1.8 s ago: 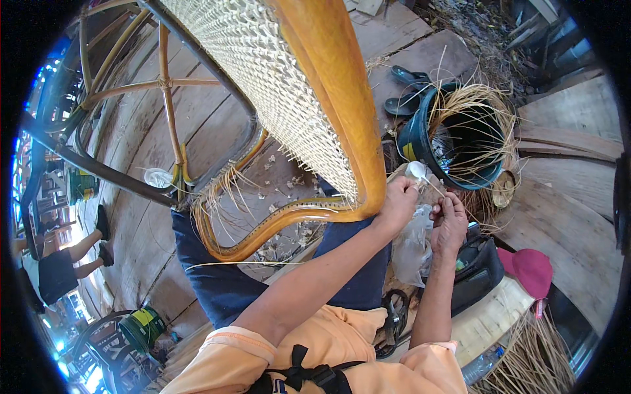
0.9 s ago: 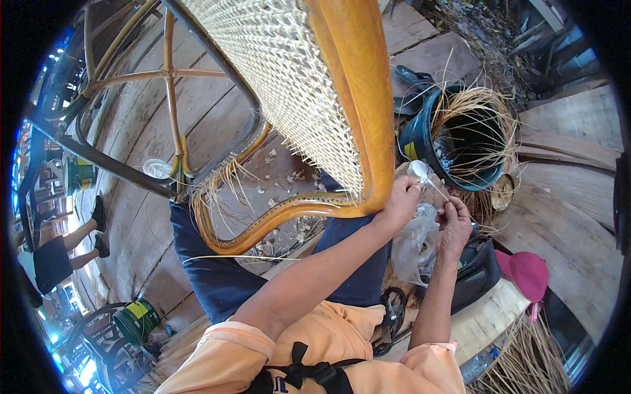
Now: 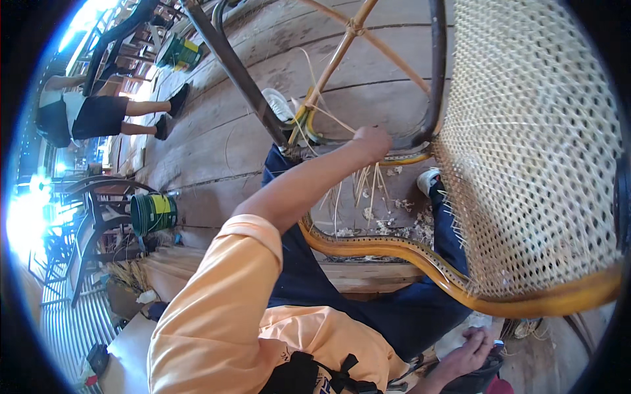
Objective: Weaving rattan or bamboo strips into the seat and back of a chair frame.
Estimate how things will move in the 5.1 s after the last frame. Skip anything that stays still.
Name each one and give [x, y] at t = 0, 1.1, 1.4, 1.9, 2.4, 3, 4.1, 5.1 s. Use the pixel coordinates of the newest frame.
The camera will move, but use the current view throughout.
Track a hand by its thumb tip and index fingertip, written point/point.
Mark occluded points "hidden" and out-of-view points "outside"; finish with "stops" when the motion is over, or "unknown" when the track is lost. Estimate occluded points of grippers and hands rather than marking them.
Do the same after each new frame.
thin pale rattan strip: [333, 118] [347, 125] [352, 126] [378, 127] [362, 132] [344, 127] hidden [322, 249]
left hand: [379, 149]/[378, 147] [379, 151]/[379, 150] [379, 154]/[379, 154] [387, 158]/[386, 157] [381, 157]/[378, 156] [379, 155]/[378, 154] [370, 158]/[363, 149] [363, 152]/[364, 151]
right hand: [481, 332]/[481, 327] [460, 313]/[460, 309] [460, 314]/[459, 310] [461, 313]/[460, 309] [478, 373]/[480, 368] [457, 363]/[459, 359] [456, 335]/[461, 334] [418, 370]/[421, 366]

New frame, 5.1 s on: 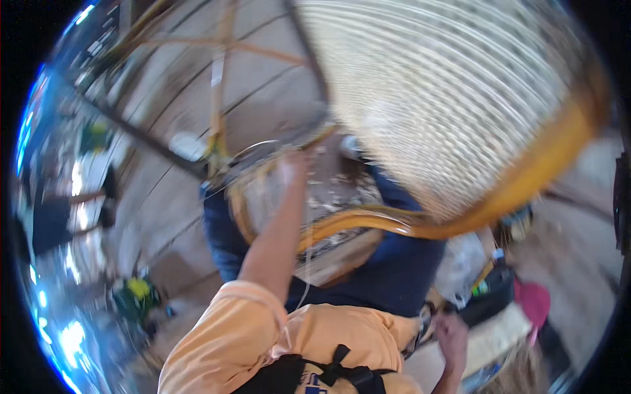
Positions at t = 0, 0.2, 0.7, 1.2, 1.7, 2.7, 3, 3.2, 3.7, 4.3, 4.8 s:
thin pale rattan strip: [308, 256] [342, 237] [354, 229] [351, 238] [354, 235] [356, 232] [355, 232] [352, 236] [356, 241] [357, 263] [360, 280]
left hand: [308, 154]/[309, 153] [339, 160]/[342, 159] [337, 159]/[337, 159] [333, 158]/[337, 160] [336, 159]/[337, 160] [341, 159]/[338, 162] [341, 160]/[338, 162] [339, 161]/[339, 163] [341, 160]/[342, 161] [341, 157]/[342, 158] [343, 158]/[348, 159]
right hand: [440, 325]/[441, 321] [422, 329]/[421, 325] [386, 226]/[385, 227] [356, 155]/[353, 155] [355, 155]/[353, 157] [313, 221]/[300, 229] [311, 224]/[297, 229] [324, 162]/[326, 163] [331, 146]/[330, 144] stops

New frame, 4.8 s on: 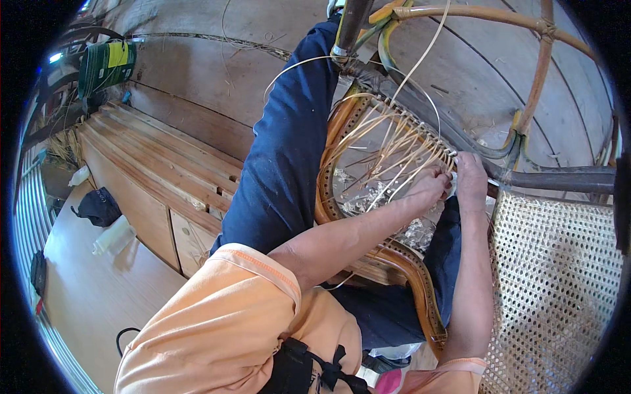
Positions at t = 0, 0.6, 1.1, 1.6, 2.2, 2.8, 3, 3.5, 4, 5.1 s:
thin pale rattan strip: [345, 280] [370, 250] [419, 194] [410, 221] [321, 245] [322, 232] [321, 228] [317, 231] [305, 218] outside
black-handled scissors: hidden hidden [348, 348] [341, 327] [347, 344] [356, 369] [379, 353] [402, 307] [412, 318] hidden
left hand: [450, 174]/[450, 180] [427, 207]/[422, 201] [388, 225]/[381, 214] [383, 247]/[375, 237] [383, 275]/[381, 280] [391, 278]/[389, 288] [392, 282]/[390, 291] [390, 286]/[387, 295] [393, 277]/[390, 282] outside/[361, 383]
right hand: [460, 159]/[459, 156] [469, 192]/[478, 182] [382, 360]/[385, 355] [329, 331]/[333, 329] [319, 329]/[321, 328] [355, 369]/[363, 358] [375, 346]/[374, 341] [395, 312]/[406, 315] [399, 326]/[405, 329] [313, 316]/[335, 291]

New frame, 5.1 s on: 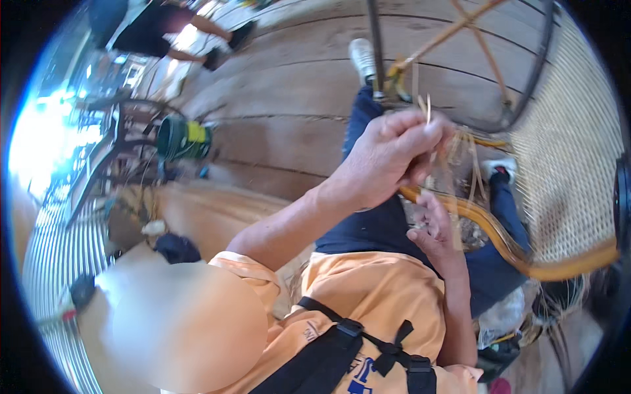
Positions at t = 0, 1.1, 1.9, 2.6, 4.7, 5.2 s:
thin pale rattan strip: [430, 113] hidden [475, 261] [485, 243] hidden hidden
long tan rattan strip: hidden hidden hidden [536, 299] [489, 271] [419, 240]
left hand: [436, 140]/[442, 145] [393, 188]/[395, 177] [497, 235]/[502, 225] [482, 251]/[481, 245] [257, 63]/[255, 57] [347, 188]/[356, 179]
right hand: [410, 229]/[418, 199] [405, 231]/[399, 229] [496, 274]/[493, 270] [542, 307]/[541, 304] [530, 328]/[531, 326] [476, 265]/[477, 260]

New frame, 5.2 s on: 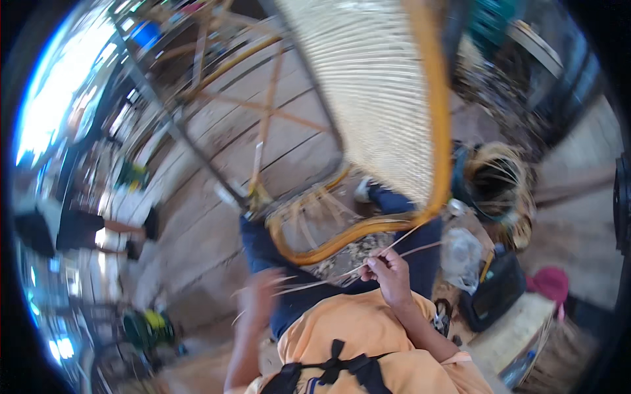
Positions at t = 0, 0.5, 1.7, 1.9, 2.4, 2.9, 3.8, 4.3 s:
long tan rattan strip: [330, 281] [350, 267] [364, 231] [332, 255] [237, 316] [330, 176] [304, 251] [295, 252]
small dark-handled knife: hidden hidden hidden hidden hidden [393, 282] [337, 263] [319, 284]
left hand: [265, 288]/[267, 279] [337, 271]/[336, 267] [281, 264]/[283, 263] [192, 298]/[189, 293] [229, 280]/[233, 284] [277, 225]/[290, 232] [292, 281]/[296, 286] [282, 283]/[289, 291]
right hand: [378, 258]/[376, 254] [390, 267]/[387, 267] [455, 318]/[456, 318] [432, 320]/[433, 319] [432, 319]/[436, 315] [392, 265]/[384, 263] [312, 237]/[311, 244] [290, 272]/[290, 271]

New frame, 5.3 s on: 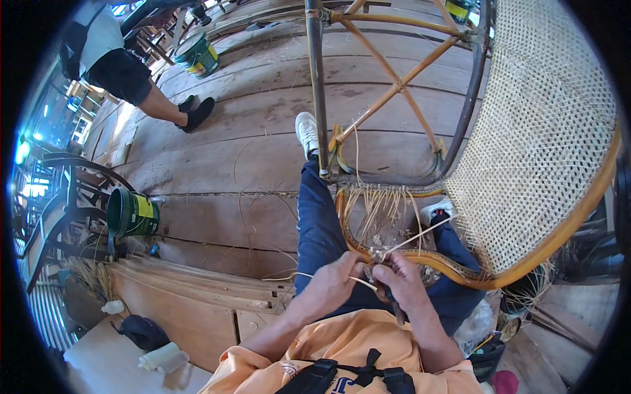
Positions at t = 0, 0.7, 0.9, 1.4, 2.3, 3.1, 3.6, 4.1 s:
long tan rattan strip: [386, 252] [335, 286] [341, 264] [354, 277] [353, 270] [354, 275] [353, 275] [352, 269]
small dark-handled knife: [390, 295] [450, 270] [399, 274] [513, 236] [357, 307] [380, 294] [365, 282] [356, 300]
left hand: [356, 269]/[357, 260] [294, 308]/[294, 306] [322, 292]/[324, 290] [325, 297]/[324, 301] [328, 299]/[330, 301] [301, 297]/[300, 287] [319, 303]/[321, 309] [331, 291]/[330, 295]
right hand: [377, 267]/[376, 263] [450, 226]/[448, 229] [399, 280]/[396, 263] [518, 213]/[509, 210] [342, 292]/[339, 288] [363, 271]/[363, 267] [362, 275]/[358, 274] [345, 292]/[340, 285]

